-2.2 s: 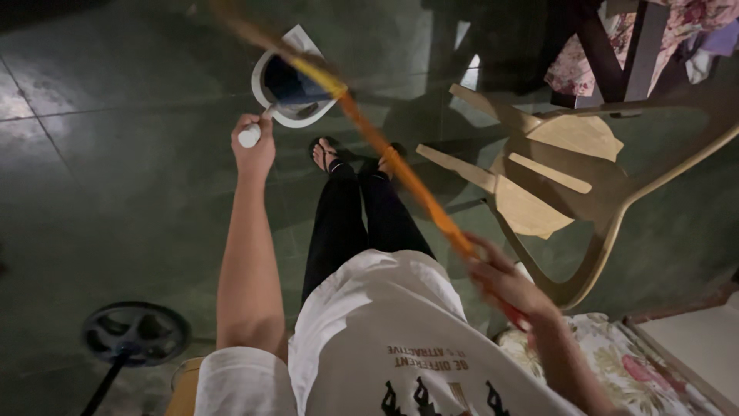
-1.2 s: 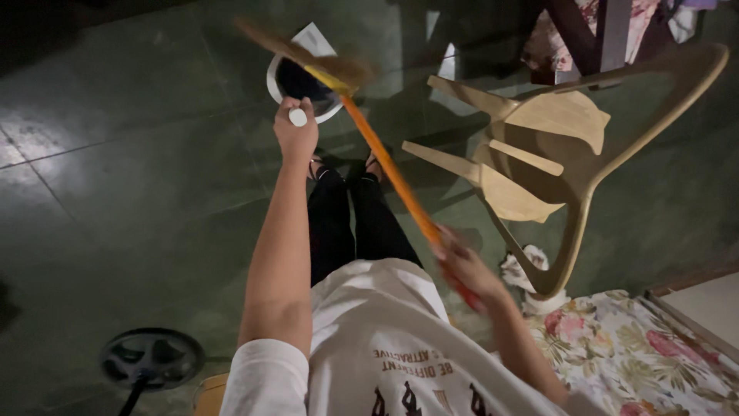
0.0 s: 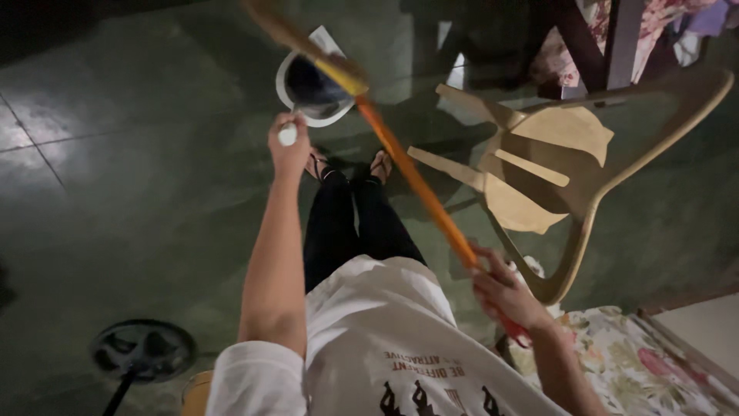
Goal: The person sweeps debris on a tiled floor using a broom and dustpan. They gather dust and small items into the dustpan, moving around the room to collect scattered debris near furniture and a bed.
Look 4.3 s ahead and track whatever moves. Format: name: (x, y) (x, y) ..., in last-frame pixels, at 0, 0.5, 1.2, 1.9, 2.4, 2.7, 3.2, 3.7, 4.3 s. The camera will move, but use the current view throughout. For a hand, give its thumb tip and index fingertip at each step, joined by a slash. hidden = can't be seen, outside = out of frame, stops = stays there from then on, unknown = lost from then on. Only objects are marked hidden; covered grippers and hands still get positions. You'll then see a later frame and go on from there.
broom with orange handle: (387, 139) (351, 130) (322, 114) (297, 119) (299, 79) (282, 49) (296, 15) (298, 70) (306, 147)
white long-handled dustpan: (315, 83) (276, 102) (249, 108) (226, 103) (213, 127) (211, 149) (210, 148) (211, 147) (225, 156)
left hand: (301, 116)/(297, 120) (264, 137)/(264, 142) (238, 141)/(240, 150) (213, 146)/(220, 158) (202, 182)/(210, 191) (201, 209)/(212, 218) (206, 212)/(214, 217) (208, 195)/(218, 205) (215, 181)/(222, 186)
right hand: (473, 273)/(470, 244) (397, 222)/(402, 188) (383, 194)/(386, 168) (391, 212)/(391, 183) (350, 188)/(351, 156) (320, 136)/(321, 110) (312, 61)/(316, 41) (391, 162)/(390, 136) (389, 211)/(389, 188)

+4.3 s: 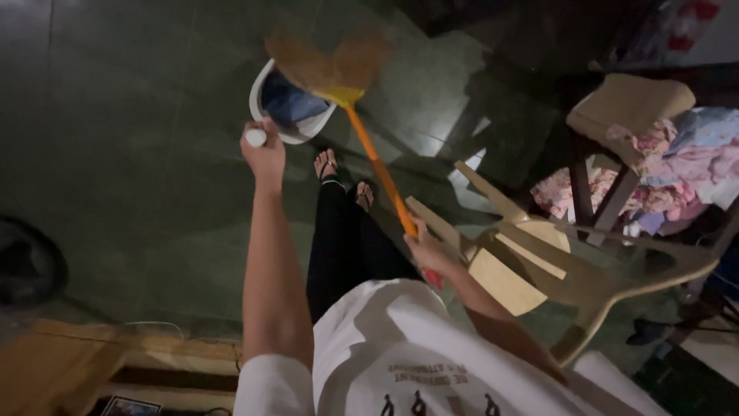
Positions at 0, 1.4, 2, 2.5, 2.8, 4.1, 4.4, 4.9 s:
broom with orange handle: (365, 141) (296, 200) (286, 196) (402, 93) (410, 67) (544, 71) (505, 82) (450, 136)
white long-handled dustpan: (291, 104) (206, 155) (210, 161) (272, 130) (311, 99) (437, 43) (437, 47) (419, 47)
left hand: (267, 119)/(269, 128) (176, 172)/(177, 181) (183, 178)/(185, 186) (243, 156)/(241, 164) (288, 122)/(287, 135) (409, 69)/(401, 78) stops
right hand: (408, 234)/(414, 215) (377, 310)/(380, 282) (345, 283)/(350, 263) (434, 181)/(440, 158) (412, 138)/(417, 119) (507, 120)/(513, 115) (478, 167)/(489, 156) (444, 250)/(449, 236)

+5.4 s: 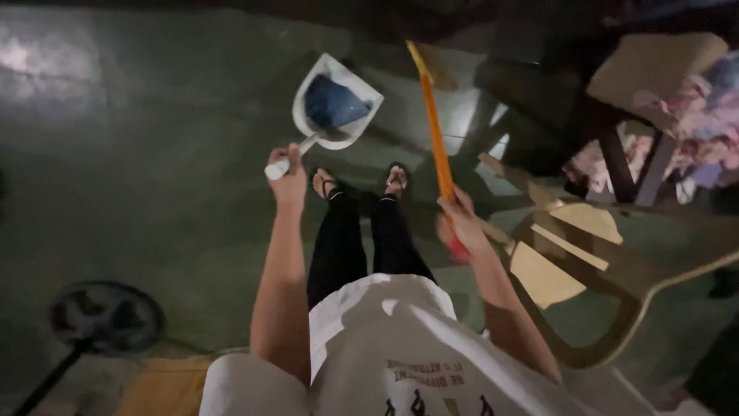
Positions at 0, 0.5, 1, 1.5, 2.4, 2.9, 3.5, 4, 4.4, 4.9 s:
broom with orange handle: (435, 129) (324, 140) (375, 65) (345, 58) (206, 73) outside (16, 99) (19, 60) outside outside
white long-handled dustpan: (335, 105) (241, 121) (224, 93) (219, 90) (131, 101) outside outside (0, 123) outside outside
left hand: (294, 144)/(295, 156) (221, 146)/(226, 157) (203, 134)/(211, 150) (202, 117)/(209, 129) (105, 163)/(121, 173) outside/(5, 187) outside/(6, 173) outside/(9, 182) outside outside
right hand: (445, 201)/(446, 185) (400, 236)/(401, 213) (365, 127)/(374, 121) (373, 139)/(380, 131) (324, 175)/(328, 159) (118, 24)/(130, 20) (128, 159)/(136, 129) (119, 125)/(120, 99) outside outside

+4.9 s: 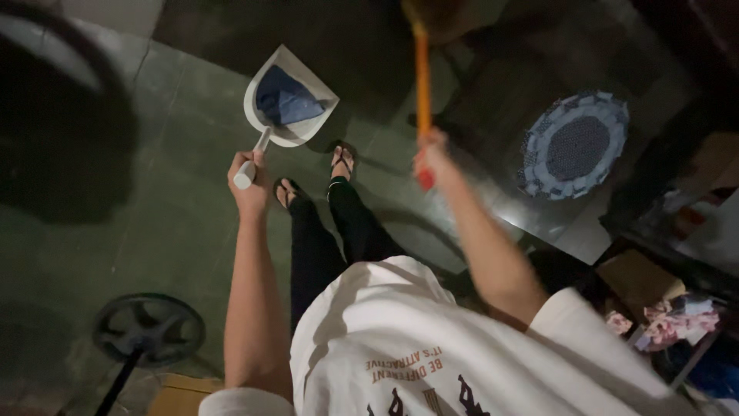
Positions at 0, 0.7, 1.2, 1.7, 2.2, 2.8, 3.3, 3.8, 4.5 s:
broom with orange handle: (423, 67) (403, 40) (382, 42) (371, 25) (336, 71) (404, 110) (332, 141) (342, 152) (284, 173)
white long-handled dustpan: (288, 101) (264, 90) (255, 85) (237, 92) (237, 97) (240, 100) (253, 115) (244, 123) (204, 146)
left hand: (258, 150)/(259, 163) (238, 121)/(241, 134) (212, 127)/(217, 141) (206, 129)/(213, 143) (215, 130)/(218, 143) (209, 140)/(210, 155) (232, 140)/(231, 149) (211, 153)/(211, 166) (176, 162)/(178, 174)
right hand: (419, 138)/(426, 130) (398, 99)/(405, 94) (404, 128)/(408, 111) (387, 79)/(392, 67) (354, 155)/(369, 136) (438, 226)/(443, 203) (346, 228)/(355, 216) (421, 288)/(421, 266) (327, 260)/(335, 240)

